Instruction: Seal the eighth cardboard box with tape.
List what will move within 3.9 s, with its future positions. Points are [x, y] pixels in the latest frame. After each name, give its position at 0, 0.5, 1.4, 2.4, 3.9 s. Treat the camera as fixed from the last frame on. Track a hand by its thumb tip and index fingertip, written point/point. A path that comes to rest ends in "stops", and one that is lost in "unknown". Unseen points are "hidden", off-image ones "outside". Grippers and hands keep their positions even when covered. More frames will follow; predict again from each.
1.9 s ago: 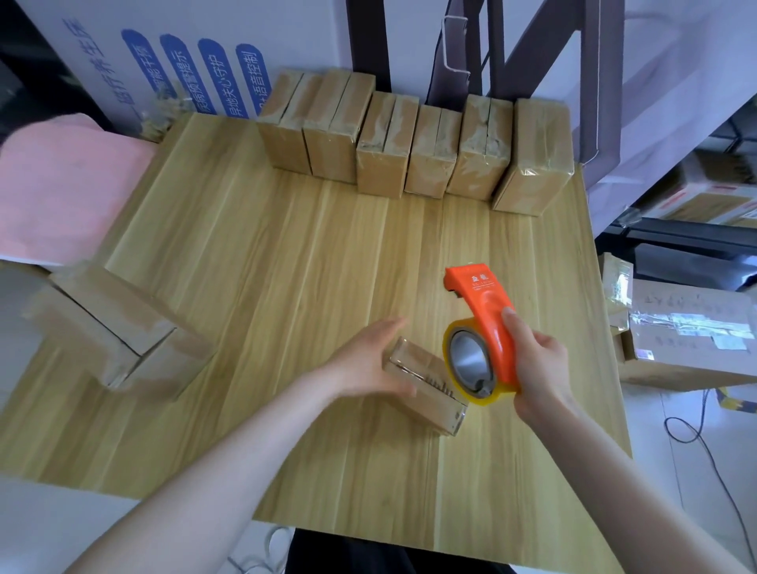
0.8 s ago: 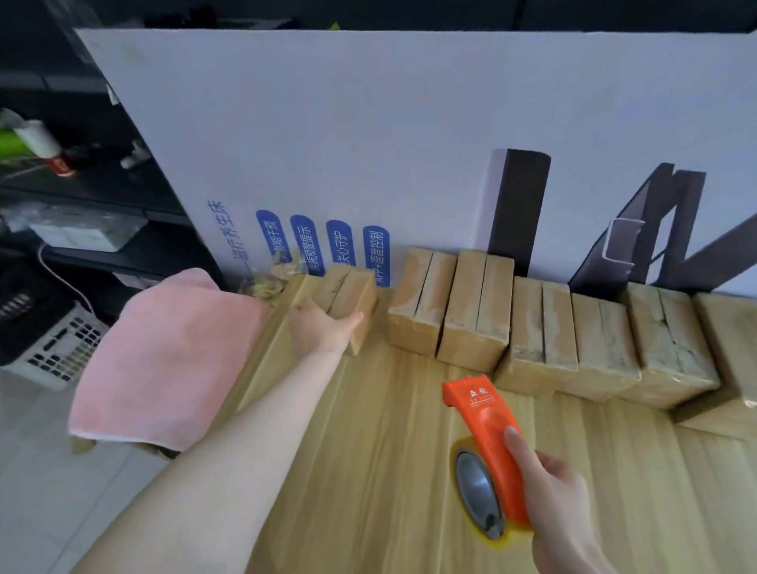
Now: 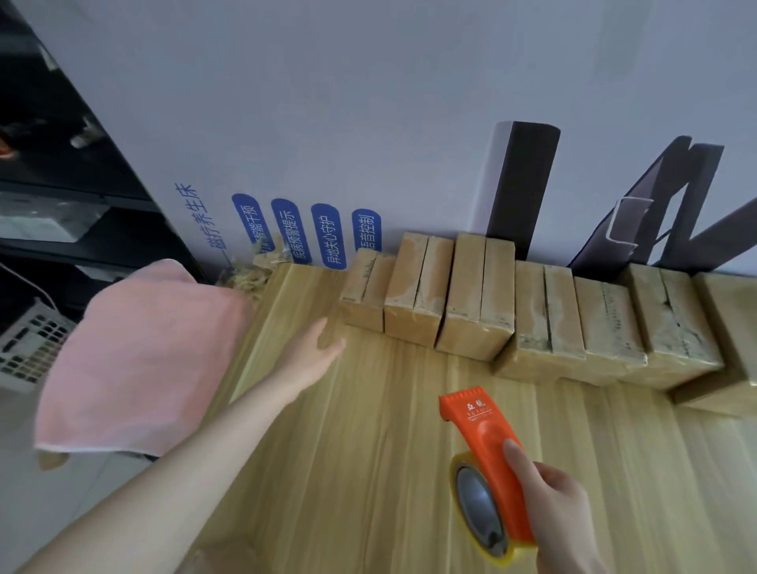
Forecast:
orange tape dispenser: [487, 471] outside outside outside outside
cardboard box with white label: [219, 560] outside outside stops
left hand: [343, 339]/[325, 314] outside/[230, 545] outside outside outside
right hand: [500, 439]/[499, 485] [532, 545]/outside outside outside outside

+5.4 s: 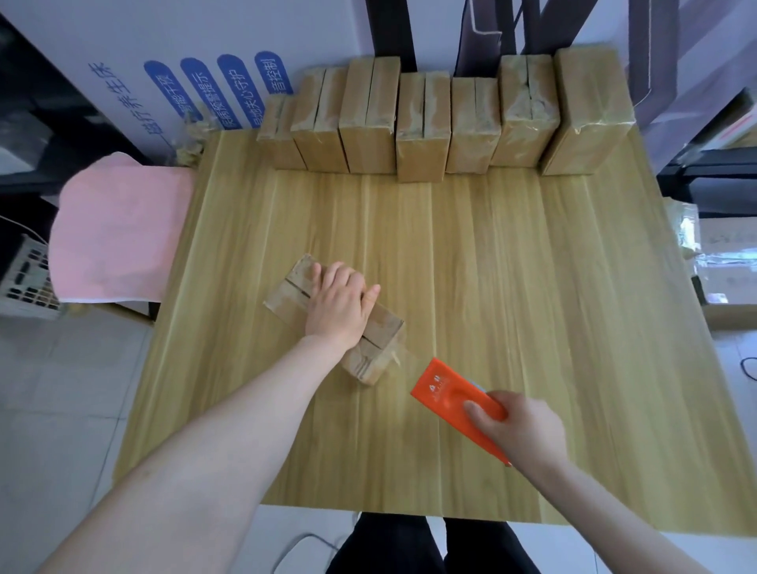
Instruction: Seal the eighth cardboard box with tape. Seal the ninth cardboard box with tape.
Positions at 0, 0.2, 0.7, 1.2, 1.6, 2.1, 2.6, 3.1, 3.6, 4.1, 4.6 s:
orange tape dispenser: [459, 408] [419, 376] [411, 378] [443, 360] [473, 332] [477, 331] [448, 314] [531, 344] [495, 345] [468, 338] [469, 316]
cardboard box with white label: [337, 320] [335, 318] [332, 317] [321, 337] [379, 389] [379, 389] [379, 389] [379, 389] [379, 389] [383, 390] [409, 353]
left hand: [372, 284]/[358, 301] [372, 285]/[357, 297] [375, 285]/[359, 295] [351, 302]/[346, 308] [373, 324]/[372, 314] [407, 277]/[431, 279] [395, 273]/[387, 269] [353, 287]/[344, 289] [363, 305]/[360, 305] [377, 316]/[372, 303] [355, 312]/[348, 321]
right hand: [466, 405]/[481, 416] [425, 364]/[454, 384] [421, 354]/[430, 373] [454, 339]/[467, 377] [497, 323]/[489, 347] [503, 324]/[497, 338] [464, 309]/[470, 330] [538, 335]/[555, 349] [497, 332]/[528, 350] [473, 318]/[491, 340] [472, 299]/[498, 321]

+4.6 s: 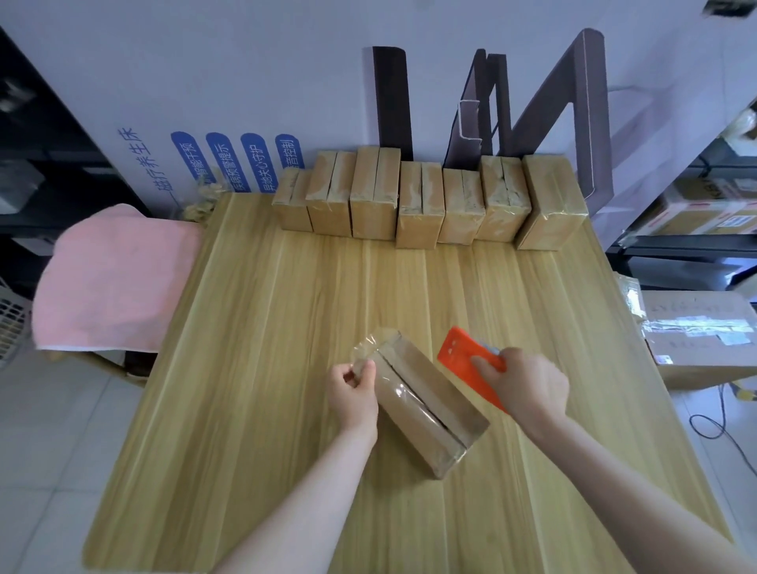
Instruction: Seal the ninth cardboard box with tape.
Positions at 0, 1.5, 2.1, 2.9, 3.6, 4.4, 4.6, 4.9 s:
orange tape dispenser: [475, 368] [458, 364] [465, 363] [459, 360] [449, 351] [427, 334] [443, 322] [478, 322]
cardboard box with white label: [421, 402] [439, 412] [414, 387] [363, 385] stops
left hand: [368, 363]/[362, 372] [412, 374]/[404, 337] [392, 374]/[373, 356] [392, 307]/[399, 299] [379, 304]/[393, 307] [370, 291]/[370, 304] [334, 272]/[344, 284] [313, 290]/[316, 297]
right hand: [478, 352]/[501, 373] [473, 350]/[487, 390] [478, 350]/[479, 386] [478, 352]/[475, 370] [460, 346]/[470, 358] [439, 330]/[456, 341] [451, 315]/[463, 325] [482, 310]/[502, 324]

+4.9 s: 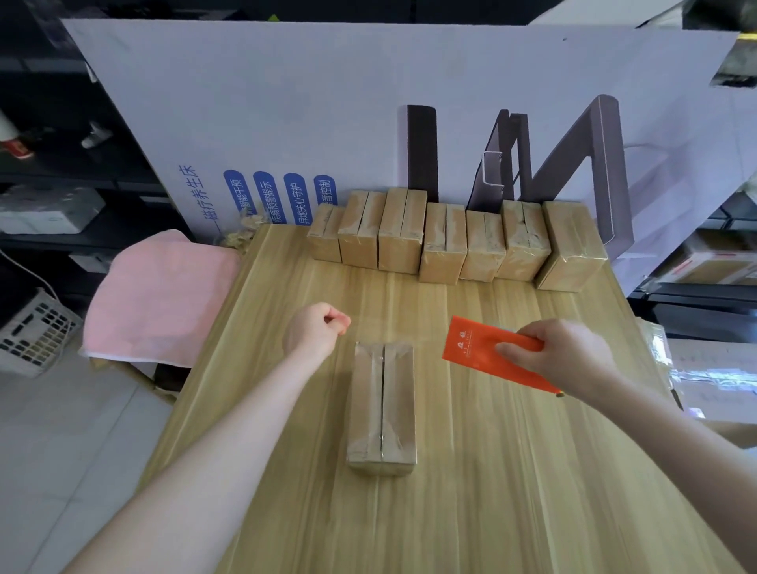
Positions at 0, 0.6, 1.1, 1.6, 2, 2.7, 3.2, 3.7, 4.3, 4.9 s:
orange tape dispenser: [497, 354] [451, 333] [456, 370] [442, 422] [448, 437] [442, 404] [463, 373] [454, 375] stops
cardboard box with white label: [382, 407] [382, 407] [364, 411] [339, 411] [340, 413] [347, 418] [419, 410] [430, 426] [428, 427] [434, 427]
left hand: [343, 315]/[346, 322] [336, 337]/[337, 344] [347, 337]/[330, 330] [365, 337]/[354, 358] [364, 339]/[351, 359] [369, 356]/[373, 352] [371, 374]/[365, 383] [373, 402]/[370, 409] [390, 364]/[388, 384] [400, 390]/[389, 365]
right hand: [501, 343]/[520, 357] [444, 320]/[470, 327] [452, 351]/[476, 369] [450, 415]/[460, 440] [454, 430]/[465, 449] [440, 388]/[454, 397] [475, 356]/[489, 394] [466, 355]/[478, 392] [470, 362]/[483, 399] [469, 361]/[483, 400]

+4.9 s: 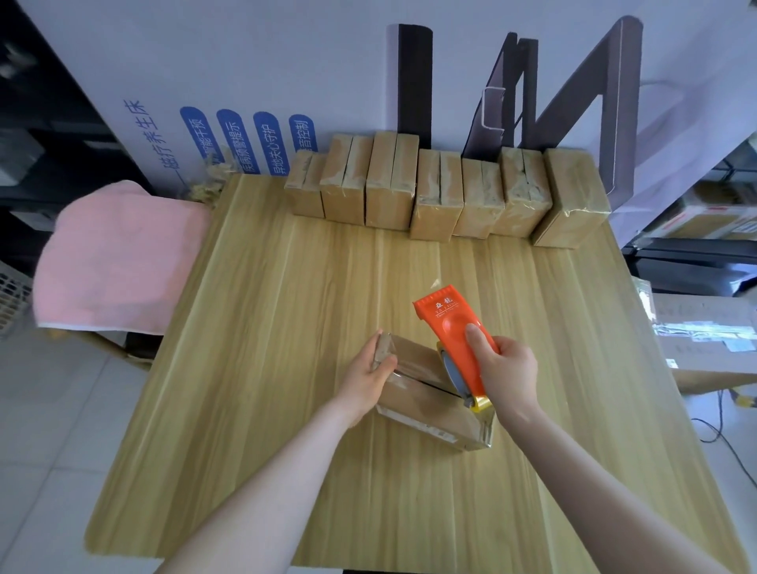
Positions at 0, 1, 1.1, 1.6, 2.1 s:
orange tape dispenser: [457, 344] [411, 330] [394, 317] [349, 285] [358, 296]
cardboard box with white label: [431, 393] [272, 320] [247, 297] [244, 174] [257, 159]
left hand: [394, 356]/[382, 330] [298, 361]/[283, 309] [274, 334]/[257, 285] [262, 210]/[257, 161] [277, 190]/[268, 144]
right hand: [472, 327]/[486, 367] [423, 309]/[430, 346] [404, 298]/[407, 331] [355, 278]/[352, 294] [364, 291]/[365, 296]

